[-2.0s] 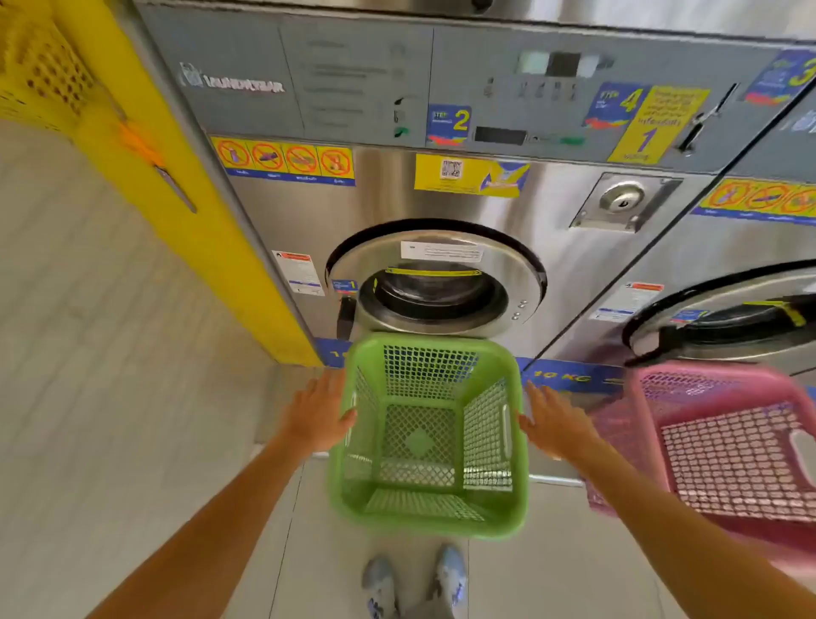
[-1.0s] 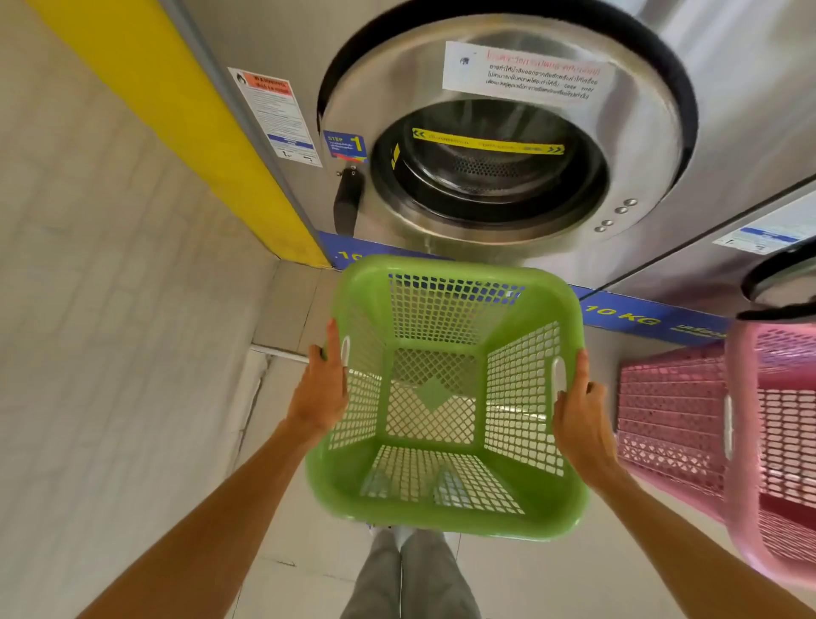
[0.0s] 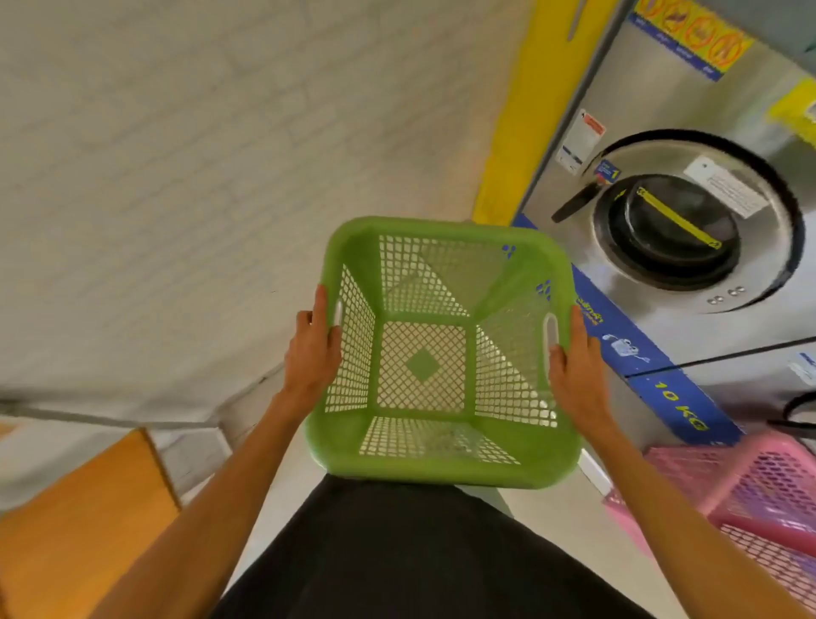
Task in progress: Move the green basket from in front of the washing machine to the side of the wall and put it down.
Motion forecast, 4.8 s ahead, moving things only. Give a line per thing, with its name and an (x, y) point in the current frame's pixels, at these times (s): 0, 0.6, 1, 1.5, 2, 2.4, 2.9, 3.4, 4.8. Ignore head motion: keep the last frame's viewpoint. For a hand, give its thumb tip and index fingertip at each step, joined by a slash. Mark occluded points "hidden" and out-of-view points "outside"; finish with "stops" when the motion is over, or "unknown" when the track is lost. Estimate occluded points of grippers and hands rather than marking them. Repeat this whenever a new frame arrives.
green laundry basket: (440, 355) (265, 450) (255, 451) (277, 432) (278, 427) (280, 423) (279, 426) (281, 425) (275, 402)
left hand: (336, 325)/(317, 285) (91, 517)/(41, 495) (104, 523)/(62, 508) (178, 484)/(149, 473) (193, 471)/(165, 459) (195, 468)/(169, 456) (191, 471)/(164, 459) (190, 476)/(166, 459) (197, 505)/(161, 460)
right hand: (557, 349)/(579, 310) (342, 387)/(343, 346) (306, 385)/(302, 349) (314, 391)/(307, 359) (310, 391)/(305, 362) (308, 389)/(303, 361) (305, 394)/(298, 364) (306, 399)/(297, 364) (321, 456)/(347, 411)

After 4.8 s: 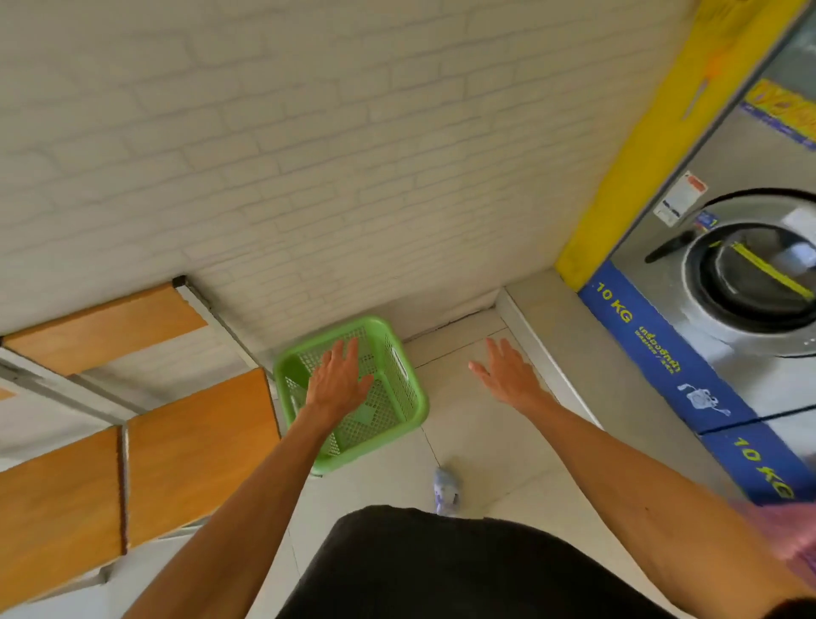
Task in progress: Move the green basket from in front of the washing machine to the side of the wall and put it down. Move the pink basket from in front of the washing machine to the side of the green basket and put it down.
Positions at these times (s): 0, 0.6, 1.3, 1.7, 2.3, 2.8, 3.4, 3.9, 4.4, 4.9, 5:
pink laundry basket: (780, 534) (780, 534) (780, 534) (780, 534) outside outside outside (777, 510) (618, 398) (558, 329) (544, 323)
left hand: (372, 376)/(351, 338) (560, 434)/(543, 381) outside outside outside outside outside/(815, 504) (649, 478)/(642, 430) (522, 392)/(506, 354) (478, 346)/(463, 308) (469, 347)/(452, 310)
right hand: (473, 361)/(491, 338) (704, 503)/(731, 494) outside outside outside outside outside outside (696, 363)/(700, 329) (613, 299)/(610, 273) (598, 302)/(593, 271)

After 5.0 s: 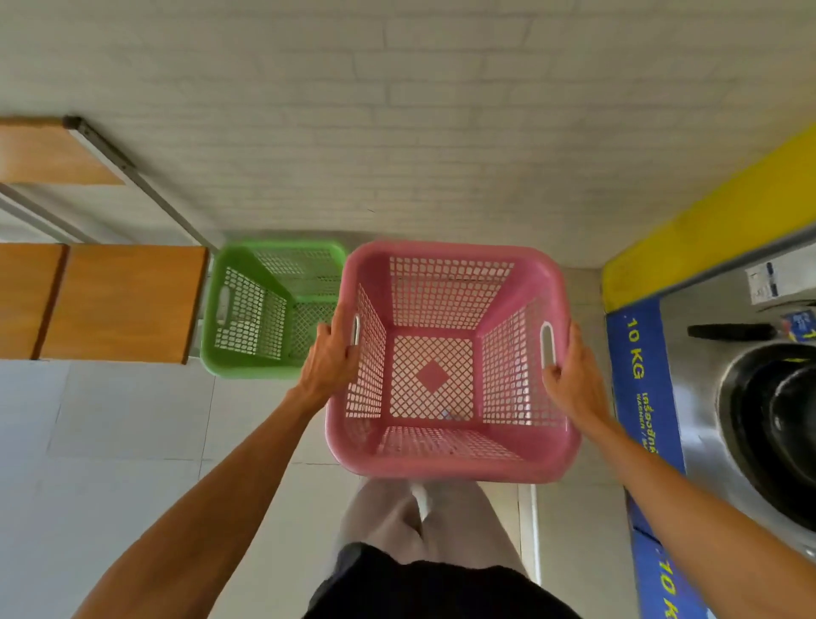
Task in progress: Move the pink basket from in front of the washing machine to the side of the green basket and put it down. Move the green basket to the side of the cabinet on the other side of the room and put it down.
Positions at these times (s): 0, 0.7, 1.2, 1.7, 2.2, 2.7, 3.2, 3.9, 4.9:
pink laundry basket: (450, 362) (436, 317) (435, 312) stops
left hand: (346, 346)/(347, 294) (376, 320)/(366, 285) (377, 315)/(367, 281) (381, 313)/(366, 282) (365, 307)/(333, 277) (200, 322)/(160, 276) (134, 341)/(102, 298) (161, 312)/(146, 279) (224, 311)/(216, 281)
right hand: (549, 365)/(569, 323) (499, 327)/(508, 297) (498, 323)/(507, 290) (494, 322)/(512, 291) (463, 311)/(491, 279) (362, 319)/(394, 286) (294, 319)/(328, 292) (287, 301)/(316, 288) (332, 308)/(348, 283)

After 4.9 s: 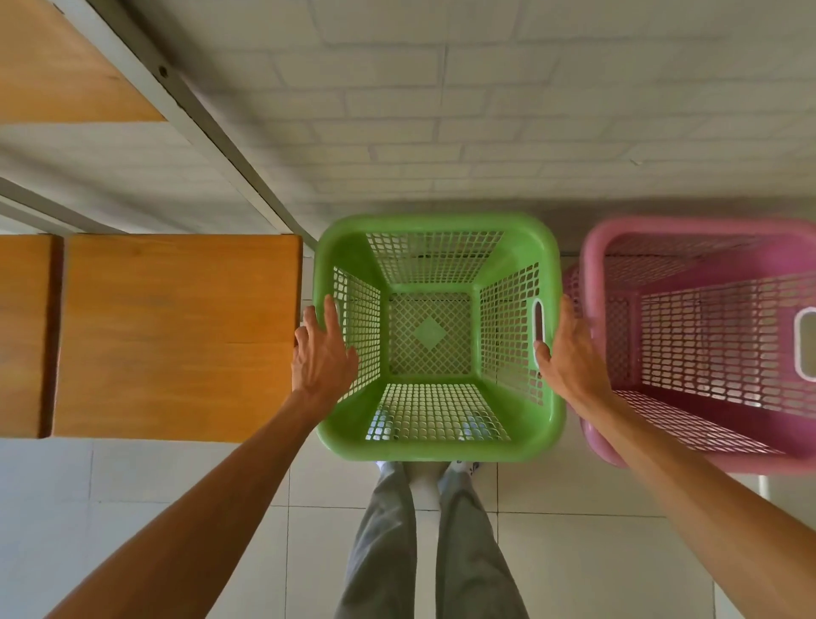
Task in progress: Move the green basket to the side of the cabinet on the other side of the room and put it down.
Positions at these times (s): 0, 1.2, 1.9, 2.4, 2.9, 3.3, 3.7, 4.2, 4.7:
green laundry basket: (437, 336) (490, 482) hidden hidden hidden outside outside outside outside
left hand: (347, 351)/(329, 300) (182, 477)/(99, 377) unknown
right hand: (535, 344)/(565, 299) (803, 362)/outside unknown

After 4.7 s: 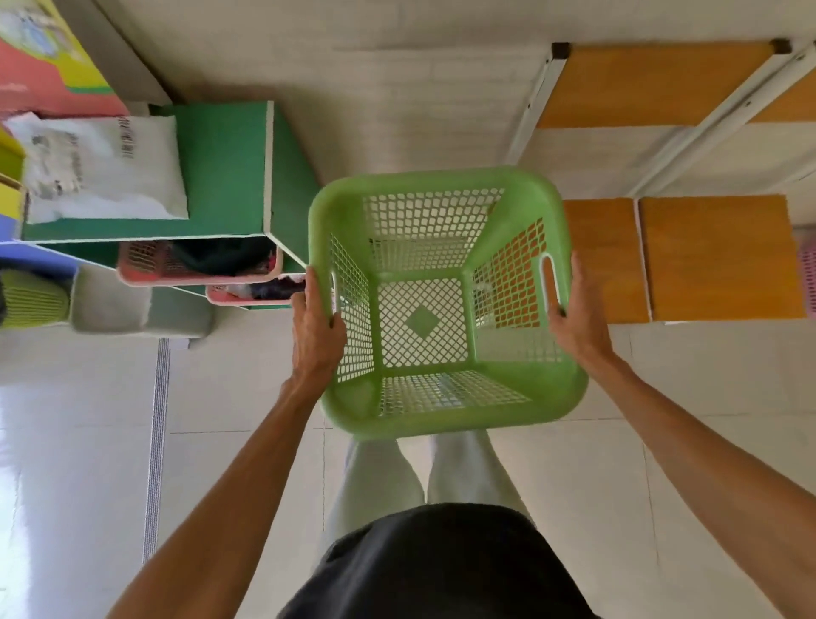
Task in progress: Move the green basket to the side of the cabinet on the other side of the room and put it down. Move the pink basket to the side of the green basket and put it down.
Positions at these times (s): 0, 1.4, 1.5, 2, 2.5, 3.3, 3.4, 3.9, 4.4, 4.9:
green laundry basket: (441, 306) (408, 268) (409, 267) (411, 266) (410, 273) (410, 273) (410, 273) (410, 273) (410, 273) hidden
left hand: (332, 317)/(309, 266) (342, 268)/(331, 250) (343, 268)/(332, 250) (346, 273)/(335, 251) (351, 282)/(342, 252) (366, 255)/(357, 201) (384, 247)/(373, 192) (612, 272)/(599, 213) outside outside
right hand: (548, 302)/(573, 245) (476, 270)/(484, 248) (474, 269)/(483, 248) (475, 277)/(476, 251) (453, 279)/(464, 246) (523, 269)/(547, 255) (544, 262)/(570, 251) (779, 347)/(782, 346) outside outside

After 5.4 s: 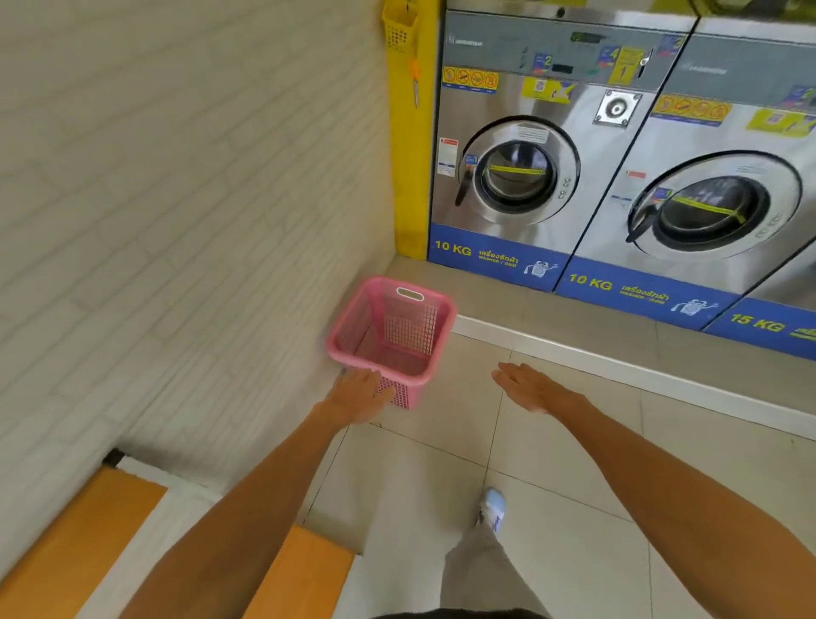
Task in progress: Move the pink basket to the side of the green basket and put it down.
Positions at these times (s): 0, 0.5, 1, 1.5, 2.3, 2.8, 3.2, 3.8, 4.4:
pink laundry basket: (393, 340) (393, 340) (393, 340) (393, 340) (395, 343) (395, 345) (398, 336) (416, 301) (432, 353)
left hand: (390, 388)/(377, 374) (405, 304)/(379, 303) (386, 285)/(357, 293) (381, 279)/(353, 297) (377, 353)/(355, 365) (368, 357)/(345, 363) (364, 341)/(344, 348) (392, 301)/(370, 315) (464, 389)/(453, 418)
right hand: (497, 370)/(503, 362) (473, 262)/(474, 267) (427, 235)/(428, 240) (406, 229)/(400, 233) (410, 291)/(403, 282) (410, 293)/(403, 282) (410, 282)/(400, 273) (401, 209)/(389, 214) (379, 252)/(367, 266)

